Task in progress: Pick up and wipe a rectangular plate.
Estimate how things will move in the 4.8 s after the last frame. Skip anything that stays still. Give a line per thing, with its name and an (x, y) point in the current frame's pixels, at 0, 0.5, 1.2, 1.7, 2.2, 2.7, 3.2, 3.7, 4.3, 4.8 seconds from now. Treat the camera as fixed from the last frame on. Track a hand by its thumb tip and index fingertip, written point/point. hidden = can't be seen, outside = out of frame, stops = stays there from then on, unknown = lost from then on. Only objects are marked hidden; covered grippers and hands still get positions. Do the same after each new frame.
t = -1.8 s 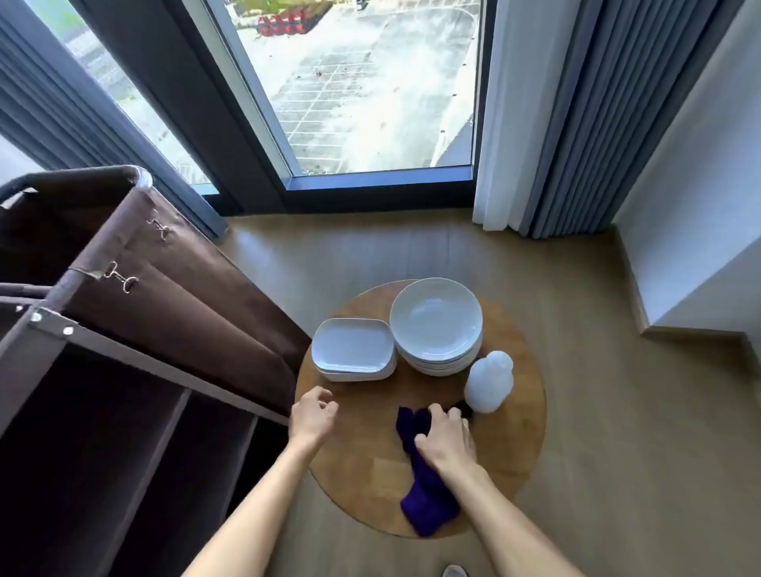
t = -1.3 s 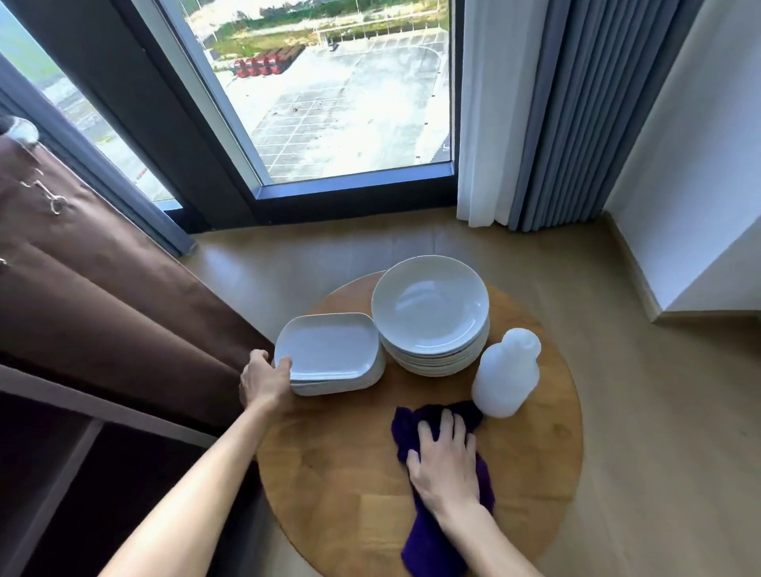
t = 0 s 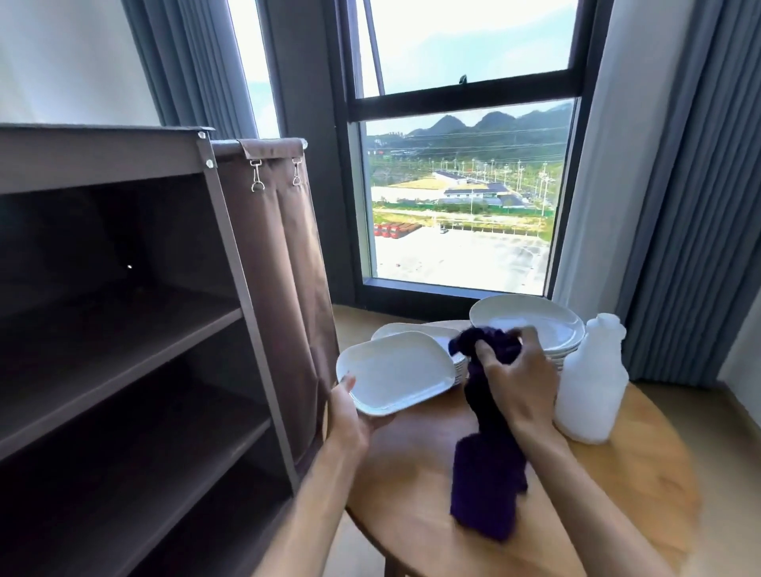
white rectangular plate: (396, 372) (434, 341) (404, 362) (382, 356) (362, 361) (364, 346) (396, 359) (361, 348) (355, 378) (385, 332)
purple cloth: (490, 428) (449, 416) (447, 408) (415, 393) (404, 402) (421, 399) (419, 421) (415, 423) (427, 420) (427, 408)
left hand: (354, 376)/(370, 369) (371, 341)/(409, 345) (385, 333)/(391, 320) (355, 311)/(378, 304) (356, 330)/(372, 310) (317, 318)/(335, 307) (343, 354)/(353, 350) (320, 307)/(327, 310) (354, 331)/(360, 350) (358, 339)/(362, 330)
right hand: (480, 342)/(502, 338) (384, 362)/(382, 355) (411, 314)/(396, 325) (379, 321)/(386, 277) (364, 329)/(359, 284) (406, 323)/(408, 316) (416, 342)/(422, 346) (392, 338)/(394, 349) (398, 345)/(400, 346) (406, 322)/(410, 329)

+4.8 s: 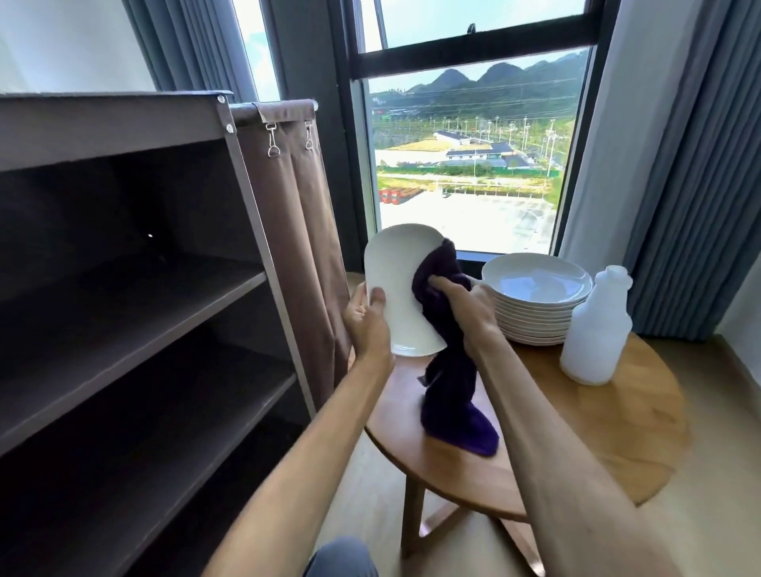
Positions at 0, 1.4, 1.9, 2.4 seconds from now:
white rectangular plate: (407, 289) (412, 296) (414, 310) (379, 283)
purple cloth: (452, 351) (463, 309) (446, 345) (440, 366)
left hand: (383, 295)/(385, 287) (396, 253)/(430, 261) (390, 266)/(427, 269) (361, 246)/(376, 259)
right hand: (429, 277)/(432, 284) (412, 252)/(416, 261) (417, 251)/(419, 246) (418, 306)/(419, 308)

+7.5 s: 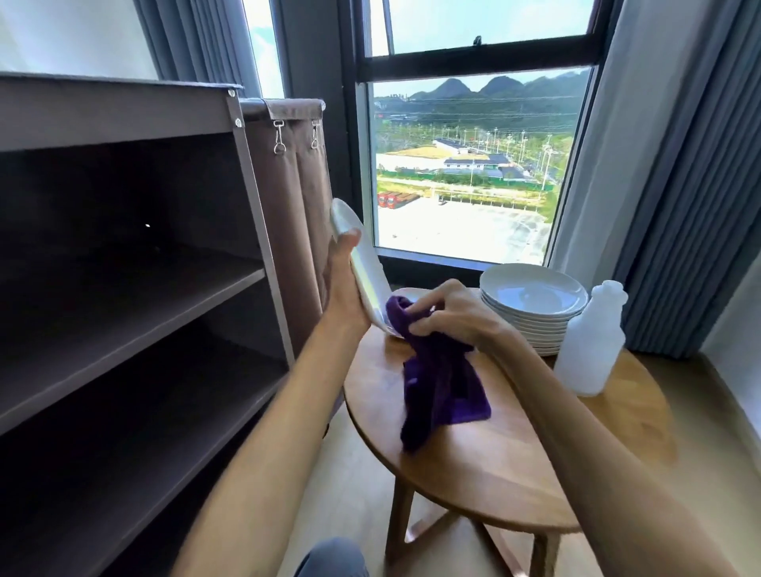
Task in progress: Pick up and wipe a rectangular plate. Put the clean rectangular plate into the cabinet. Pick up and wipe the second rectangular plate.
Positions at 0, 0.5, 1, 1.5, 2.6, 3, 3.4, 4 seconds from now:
white rectangular plate: (366, 270) (335, 282) (33, 324) outside outside outside outside hidden
purple cloth: (438, 371) (450, 416) (450, 416) (450, 416) (450, 416) (450, 416) (450, 416) (461, 416)
left hand: (362, 225)/(367, 243) (344, 245)/(297, 249) (56, 337)/outside outside outside outside (135, 262)/(119, 239) (384, 333)/(383, 344)
right hand: (413, 329)/(398, 317) (379, 311)/(369, 308) (185, 294)/(189, 275) outside outside outside (193, 288)/(183, 297) (440, 394)/(474, 372)

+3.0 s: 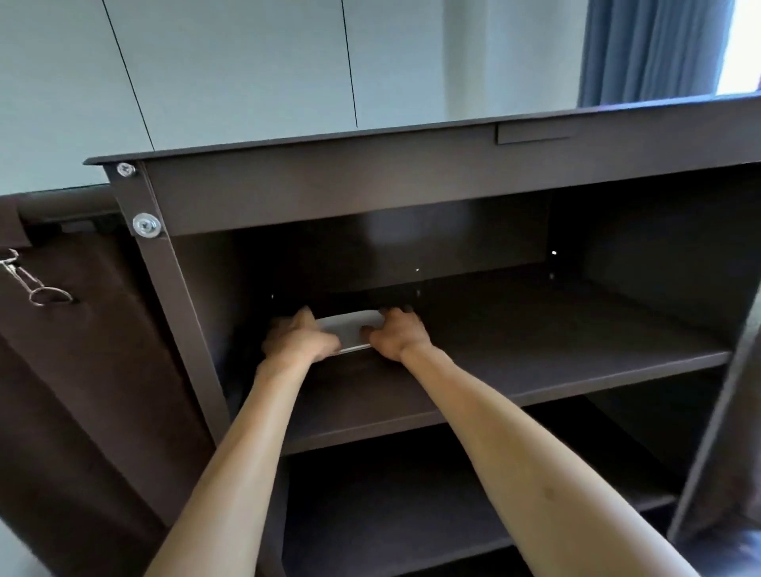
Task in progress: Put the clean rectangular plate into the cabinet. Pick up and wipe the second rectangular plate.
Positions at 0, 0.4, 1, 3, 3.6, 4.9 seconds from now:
white rectangular plate: (350, 330) (326, 353) hidden hidden hidden hidden
left hand: (339, 343)/(304, 314) (648, 320)/(628, 286) outside unknown
right hand: (362, 329)/(379, 317) (694, 371)/(667, 374) outside unknown

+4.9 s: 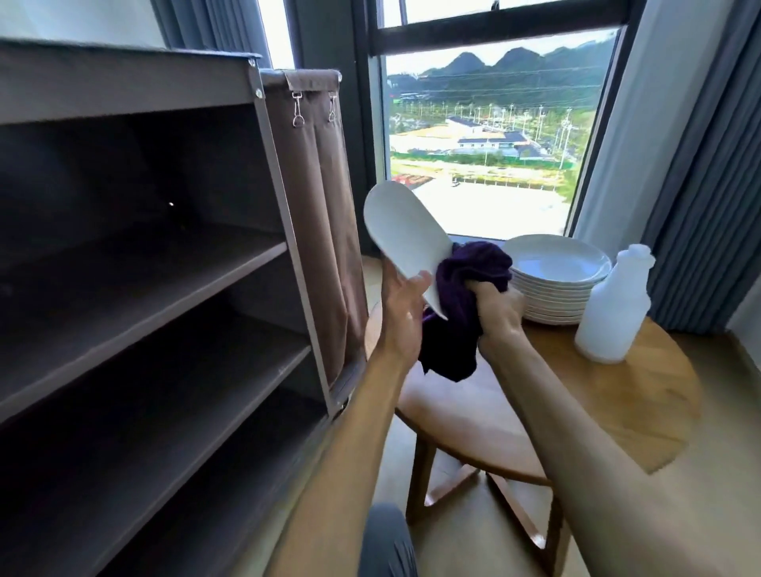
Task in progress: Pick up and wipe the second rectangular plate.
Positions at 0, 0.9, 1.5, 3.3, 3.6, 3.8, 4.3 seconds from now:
white rectangular plate: (411, 244) (427, 269) (422, 285) hidden hidden hidden (443, 466)
purple cloth: (461, 303) (435, 243) (419, 267) (447, 501) (480, 440) (440, 434) (471, 464)
left hand: (433, 272)/(415, 241) (441, 225)/(438, 234) (379, 222)/(422, 224) unknown
right hand: (461, 283)/(465, 282) (441, 231)/(423, 228) (398, 210)/(393, 214) (444, 444)/(443, 433) (476, 368)/(472, 363) (430, 371)/(428, 361) (482, 368)/(480, 365)

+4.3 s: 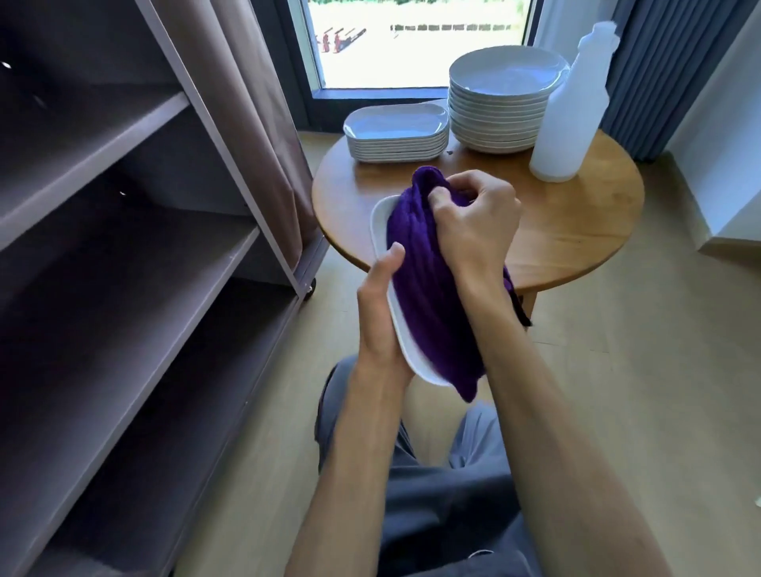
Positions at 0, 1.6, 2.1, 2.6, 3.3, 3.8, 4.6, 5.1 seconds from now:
white rectangular plate: (407, 292) hidden (402, 214) (398, 214) (426, 205) (443, 140) (407, 105) (362, 96)
purple cloth: (434, 285) hidden (423, 190) (430, 187) (467, 197) (500, 177) (448, 171) (420, 205)

